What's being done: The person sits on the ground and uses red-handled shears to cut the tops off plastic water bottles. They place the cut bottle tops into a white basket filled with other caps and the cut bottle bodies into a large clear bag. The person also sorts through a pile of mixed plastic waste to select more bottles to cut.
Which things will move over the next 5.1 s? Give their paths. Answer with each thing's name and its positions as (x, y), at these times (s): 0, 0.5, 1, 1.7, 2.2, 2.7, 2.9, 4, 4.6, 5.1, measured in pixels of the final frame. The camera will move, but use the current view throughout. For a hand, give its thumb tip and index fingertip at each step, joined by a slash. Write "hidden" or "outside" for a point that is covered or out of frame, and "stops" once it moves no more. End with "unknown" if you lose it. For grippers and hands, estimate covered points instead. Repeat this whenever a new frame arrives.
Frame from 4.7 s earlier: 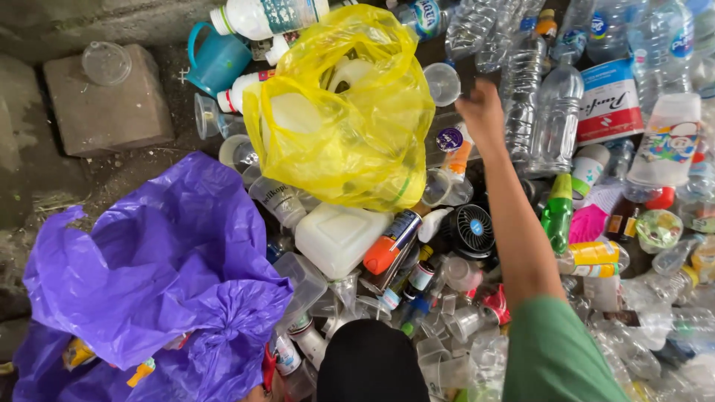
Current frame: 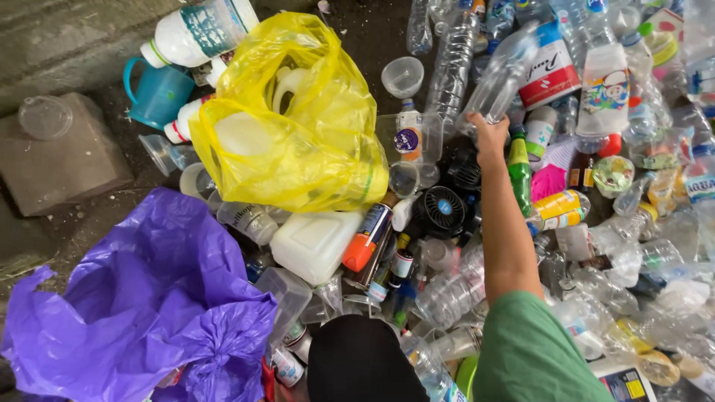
clear unlabeled plastic bottle: (499, 78) (424, 67) (488, 333) (554, 321) (605, 387) (506, 295) stops
Aqua water bottle with blue neck: (433, 374) (433, 374) (433, 374) (433, 374) (433, 374) (433, 374) (484, 305) outside outside outside
red utility knife: hidden hidden (282, 384) (335, 366) outside outside outside outside outside outside
blue Aqua bottle label: (449, 391) (449, 391) (449, 391) (449, 391) (449, 391) (449, 391) (502, 352) outside outside outside
right hand: (463, 107)/(500, 107) (445, 95)/(450, 85) (544, 380)/(530, 352) outside/(562, 379) outside (517, 391)/(547, 380) (520, 346)/(546, 342) unknown

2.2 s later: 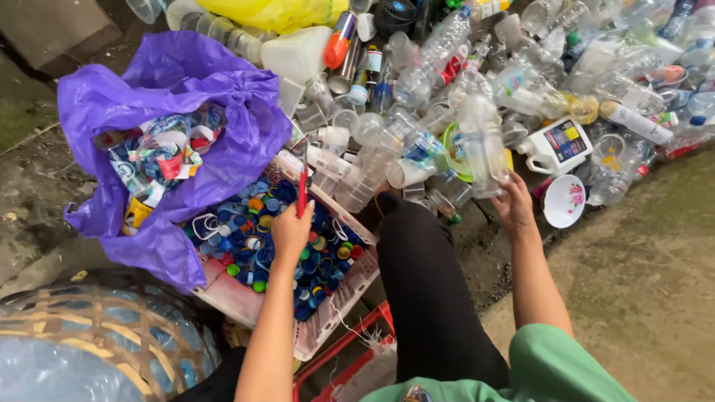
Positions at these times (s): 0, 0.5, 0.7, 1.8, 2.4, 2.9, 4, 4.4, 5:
clear unlabeled plastic bottle: (483, 143) (423, 114) stops
Aqua water bottle with blue neck: (417, 141) (417, 141) (415, 133) (193, 396) outside (230, 334) (158, 360) (148, 374) (116, 399)
red utility knife: (303, 188) (282, 222) (209, 274) (148, 334) (209, 282) (248, 259) (230, 314) (196, 359) (192, 365)
blue Aqua bottle label: (425, 147) (425, 147) (422, 138) (190, 379) (226, 351) (248, 335) (162, 359) (158, 374) outside
left hand: (314, 206)/(309, 212) (293, 248)/(280, 264) (240, 294)/(239, 321) (185, 358)/(218, 338) (239, 307)/(248, 304) (194, 286)/(197, 265) (49, 365)/(100, 279) (81, 352)/(113, 290) (50, 375)/(76, 326)
right hand: (501, 181)/(510, 168) (436, 174)/(455, 167) (438, 154)/(457, 156) (140, 308)/(153, 240) (204, 310)/(214, 288) (244, 254)/(229, 233) (221, 326)/(220, 302) (205, 379)/(185, 343) (215, 376)/(185, 354)

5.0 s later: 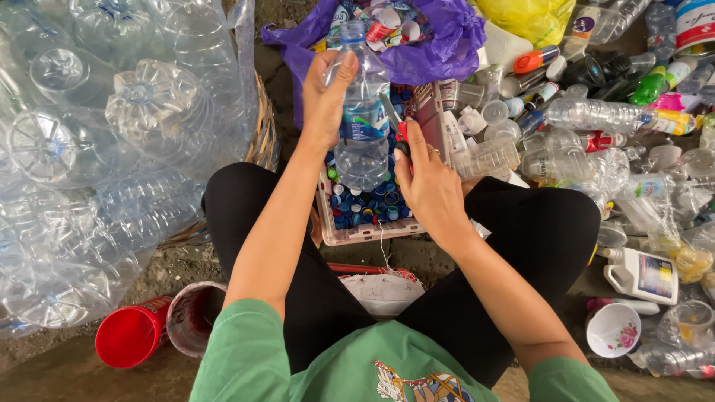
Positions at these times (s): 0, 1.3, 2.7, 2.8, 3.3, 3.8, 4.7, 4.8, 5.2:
Aqua water bottle with blue neck: (360, 109) (336, 90) (362, 112) (364, 114) (373, 116) (373, 116) (379, 123) (374, 112) (374, 118)
red utility knife: (401, 134) (399, 153) (398, 141) hidden hidden hidden (523, 81) (535, 84) (532, 81)
blue Aqua bottle label: (363, 121) (333, 86) (359, 107) (362, 108) (375, 107) (411, 89) (475, 76) (482, 66) (477, 76)
left hand: (352, 61)/(351, 59) (279, 35)/(304, 35) (324, 54)/(341, 53) (328, 55)/(349, 54) (321, 55)/(365, 63) (313, 61)/(365, 69) (380, 97)/(385, 81) (364, 88)/(379, 73) (349, 98)/(374, 73)
right hand: (399, 156)/(412, 120) (390, 167)/(399, 137) (398, 149)/(386, 119) (406, 141)/(397, 109) (434, 122)/(427, 94) (445, 117)/(445, 88) (517, 102)/(535, 63) (532, 96)/(551, 60) (528, 95)/(544, 64)

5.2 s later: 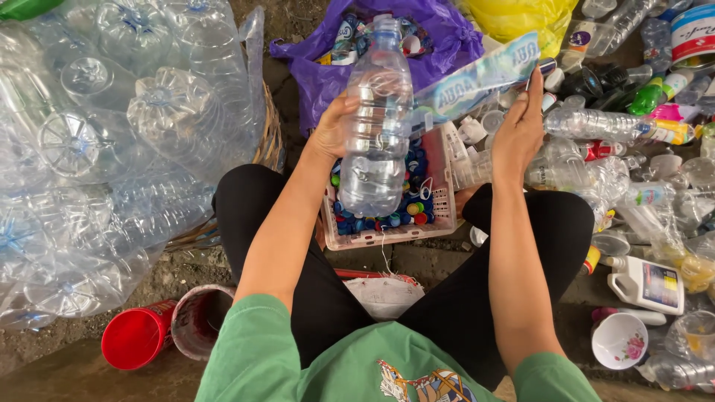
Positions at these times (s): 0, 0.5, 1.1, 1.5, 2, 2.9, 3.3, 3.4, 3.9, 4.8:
Aqua water bottle with blue neck: (377, 123) (321, 99) (358, 170) (350, 167) (352, 165) (373, 199) (360, 196) (361, 197) stops
red utility knife: (528, 87) (484, 74) (450, 64) (433, 59) (430, 84) (422, 154) (399, 161) (400, 166) (403, 166) (410, 163)
blue Aqua bottle label: (475, 82) (498, 102) outside (366, 16) (390, 31) (390, 43) stops
left hand: (352, 103)/(376, 80) (322, 73)/(304, 55) (382, 160)/(344, 119) (384, 160)/(353, 127) (383, 160)/(351, 124) (403, 180)/(380, 150) (387, 186)/(356, 168) (388, 187)/(357, 169) (389, 193)/(359, 171) (390, 196)/(365, 168)
right hand: (525, 100)/(539, 71) (478, 116)/(477, 95) outside (393, 34)/(390, 23) (417, 22)/(432, 28) (406, 159)/(406, 155) (397, 167)/(398, 166) (396, 170)/(399, 163) (395, 170)/(403, 159) (400, 169)/(413, 159)

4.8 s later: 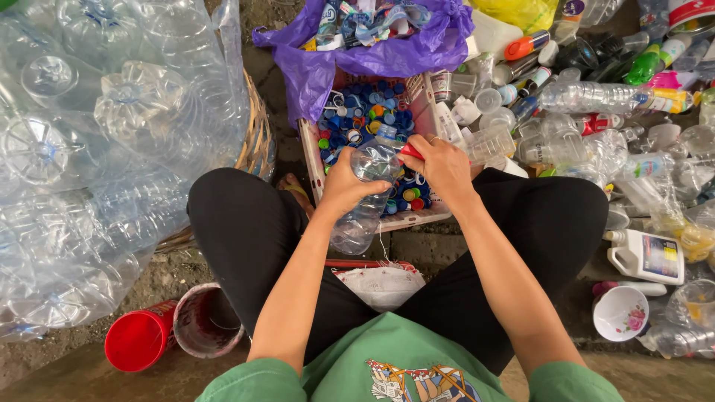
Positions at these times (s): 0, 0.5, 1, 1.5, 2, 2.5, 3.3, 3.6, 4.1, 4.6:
Aqua water bottle with blue neck: (366, 190) (363, 190) (362, 192) (365, 196) (372, 195) (366, 186) (367, 194) (360, 195) (355, 197) (354, 201)
red utility knife: (410, 151) (409, 152) (410, 152) (406, 148) (418, 131) (418, 111) (396, 151) (395, 153) (399, 157) (393, 154)
left hand: (391, 185)/(364, 158) (388, 186)/(360, 158) (387, 188)/(360, 160) (389, 187)/(363, 160) (391, 183)/(370, 162) (379, 179)/(362, 152) (373, 161)/(363, 146) (379, 160)/(365, 146) (382, 174)/(368, 151) (381, 171)/(363, 147)
right hand: (400, 157)/(413, 146) (400, 158)/(412, 153) (404, 156)/(416, 157) (398, 150)/(416, 143) (410, 134)/(427, 121) (410, 117)/(424, 108) (380, 166)/(385, 154) (384, 163)/(391, 148) (387, 165)/(401, 153) (381, 158)/(403, 150)

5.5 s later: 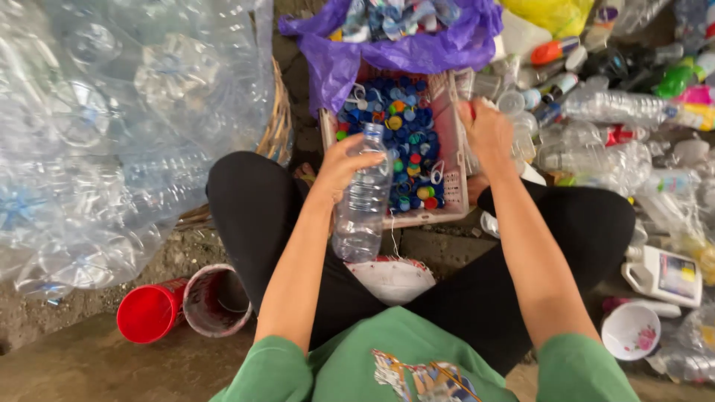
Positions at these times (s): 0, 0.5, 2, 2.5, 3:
Aqua water bottle with blue neck: (363, 195) (373, 192) (379, 204) stops
red utility knife: (471, 109) (425, 141) (428, 135) stops
left hand: (388, 165)/(381, 142) (387, 156)/(384, 139) (410, 173)/(400, 158) (410, 174)/(403, 161) (412, 180)/(403, 165)
right hand: (458, 104)/(472, 113) (415, 142)/(421, 135) (403, 148)/(407, 144) (416, 130)/(411, 137) (403, 157)/(406, 139)

